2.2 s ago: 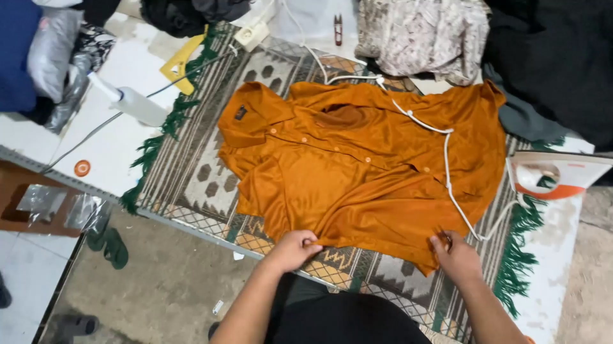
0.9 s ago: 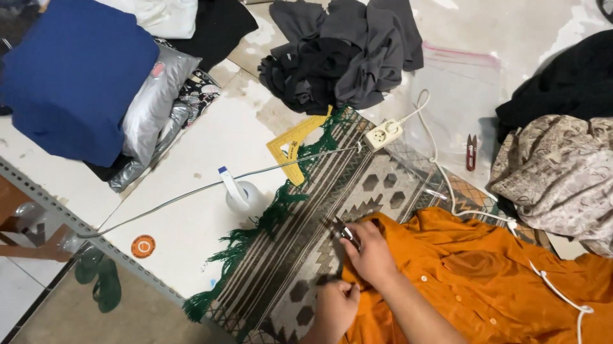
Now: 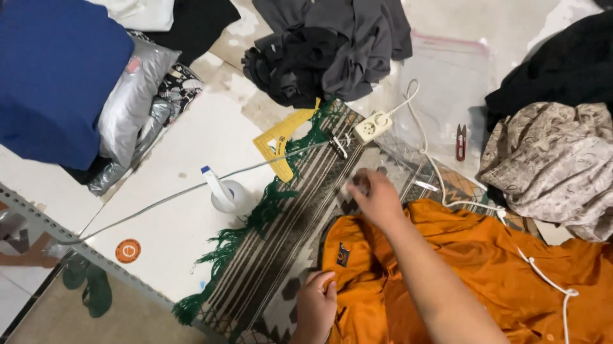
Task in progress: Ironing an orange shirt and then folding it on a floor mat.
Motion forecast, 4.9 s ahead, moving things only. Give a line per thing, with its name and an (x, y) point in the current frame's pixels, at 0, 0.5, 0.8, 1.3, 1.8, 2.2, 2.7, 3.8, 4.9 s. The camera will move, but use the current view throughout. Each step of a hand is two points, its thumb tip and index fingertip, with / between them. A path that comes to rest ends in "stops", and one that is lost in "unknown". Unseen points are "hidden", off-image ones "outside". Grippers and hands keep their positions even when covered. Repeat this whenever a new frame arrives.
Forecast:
orange button-up shirt: (460, 282) (475, 303) (476, 306) (471, 322) (471, 318) (474, 310) (472, 305) (454, 295) (472, 318)
white and orange iron: outside outside outside outside outside outside outside outside (372, 289)
left hand: (333, 281)/(335, 273) (326, 244)/(318, 225) (347, 281)/(340, 286) (339, 259)/(336, 259) (347, 261)/(340, 267) (342, 256)/(335, 264) (337, 264)/(337, 270) (354, 275)/(331, 257) (326, 264)/(328, 256)
right hand: (349, 186)/(356, 174) (378, 253)/(398, 241) (357, 335)/(374, 298) outside/(394, 332) outside (364, 266)/(363, 262) (365, 276)/(358, 264) outside (379, 302)/(393, 293)

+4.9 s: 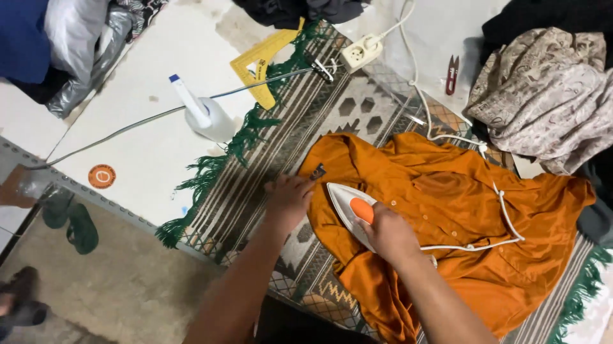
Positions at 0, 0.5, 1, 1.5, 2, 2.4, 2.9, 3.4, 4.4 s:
orange button-up shirt: (445, 234) (429, 228) (428, 224) (427, 222) (428, 227) (428, 226) (430, 227) (430, 227) (444, 219)
white and orange iron: (354, 214) (348, 212) (360, 211) (333, 207) (352, 204) (400, 221) (330, 195) (321, 189) (533, 85)
left hand: (311, 190)/(313, 184) (302, 185)/(299, 182) (302, 187)/(303, 186) (295, 183)/(292, 182) (293, 184)/(290, 186) (304, 202)/(310, 196) (251, 187)/(257, 180) (196, 232)/(198, 224) (354, 136)/(343, 158)
right hand: (360, 223)/(374, 216) (350, 220)/(364, 218) (360, 218)/(375, 219) (338, 222)/(350, 215) (357, 216)/(368, 211) (398, 226)/(419, 228) (335, 215)/(339, 199) (315, 190)/(337, 191) (530, 109)/(532, 111)

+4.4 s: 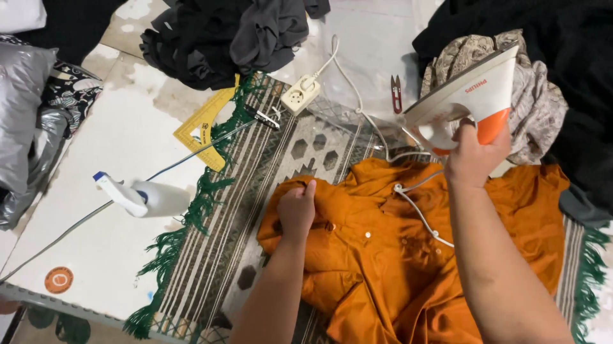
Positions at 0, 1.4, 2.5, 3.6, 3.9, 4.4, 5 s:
orange button-up shirt: (417, 253) (409, 235) (413, 252) (417, 252) (415, 252) (422, 251) (413, 256)
white and orange iron: (465, 103) (400, 130) (291, 140) stops
left hand: (311, 181)/(303, 207) (313, 210)/(306, 199) (308, 197)/(309, 192) (324, 214)/(314, 188) (323, 215)/(315, 188) (293, 198)/(293, 170) (309, 223)/(302, 232)
right hand: (469, 127)/(471, 129) (393, 139)/(411, 134) (315, 239)/(329, 218) (340, 245)/(341, 237) (321, 242)/(322, 218) (328, 264)/(329, 236) (359, 196)/(352, 192)

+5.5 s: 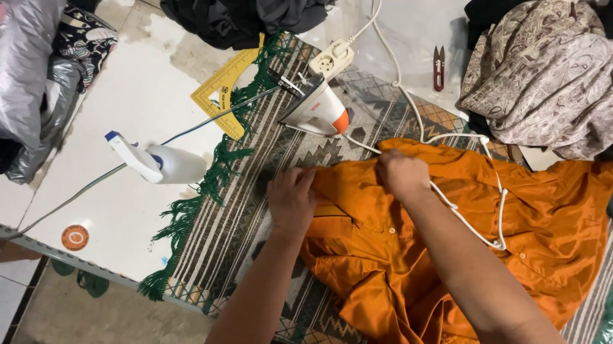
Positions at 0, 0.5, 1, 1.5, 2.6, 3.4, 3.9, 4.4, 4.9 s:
orange button-up shirt: (455, 244) (447, 241) (443, 244) (447, 250) (447, 250) (447, 246) (443, 251) (446, 250) (446, 246)
left hand: (307, 186)/(312, 173) (296, 218)/(267, 209) (306, 249)/(303, 257) (289, 243)/(272, 225) (299, 196)/(302, 199) (314, 213)/(309, 203) (331, 228)/(304, 197) (309, 222)/(305, 204) (323, 218)/(303, 202)
right hand: (378, 170)/(384, 165) (345, 211)/(349, 163) (378, 316)/(380, 288) (390, 283)/(391, 282) (342, 236)/(334, 215) (332, 266)/(337, 230) (344, 267)/(346, 233) (343, 249)/(350, 225) (334, 126)/(347, 114)

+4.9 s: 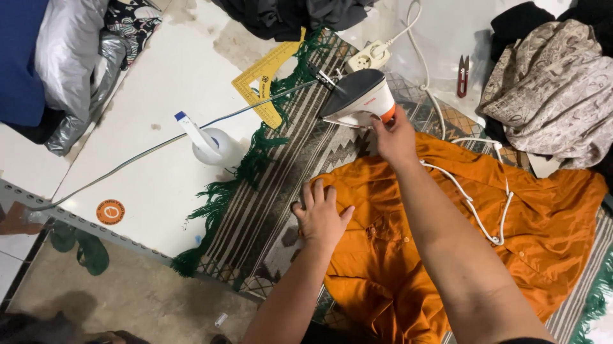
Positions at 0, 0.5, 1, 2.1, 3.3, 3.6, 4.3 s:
orange button-up shirt: (460, 239) (440, 243) (444, 248) (453, 234) stops
white and orange iron: (362, 99) (522, 99) (435, 205) (350, 204) (385, 204) (400, 220) (340, 259)
left hand: (352, 207)/(332, 191) (361, 219)/(341, 186) (373, 219)/(360, 203) (317, 258)/(318, 235) (311, 262)/(315, 236) (307, 263)/(309, 241) (298, 298)/(304, 285)
right hand: (369, 121)/(382, 111) (539, 121)/(566, 110) (443, 203)/(454, 200) (349, 203)/(360, 191) (385, 206)/(397, 194) (399, 223)/(406, 206) (340, 253)/(356, 245)

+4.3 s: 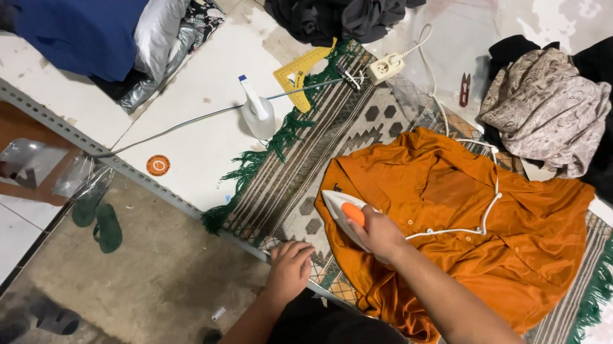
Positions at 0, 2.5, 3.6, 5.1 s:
orange button-up shirt: (455, 229) (455, 229) (455, 229) outside
white and orange iron: (351, 218) (347, 80) (364, 94) (364, 94)
left hand: (308, 259)/(314, 249) (308, 233)/(298, 232) (377, 280)/(377, 266) (306, 261)/(312, 256)
right hand: (350, 220)/(363, 219) (366, 118)/(360, 110) (477, 330)/(474, 325) outside

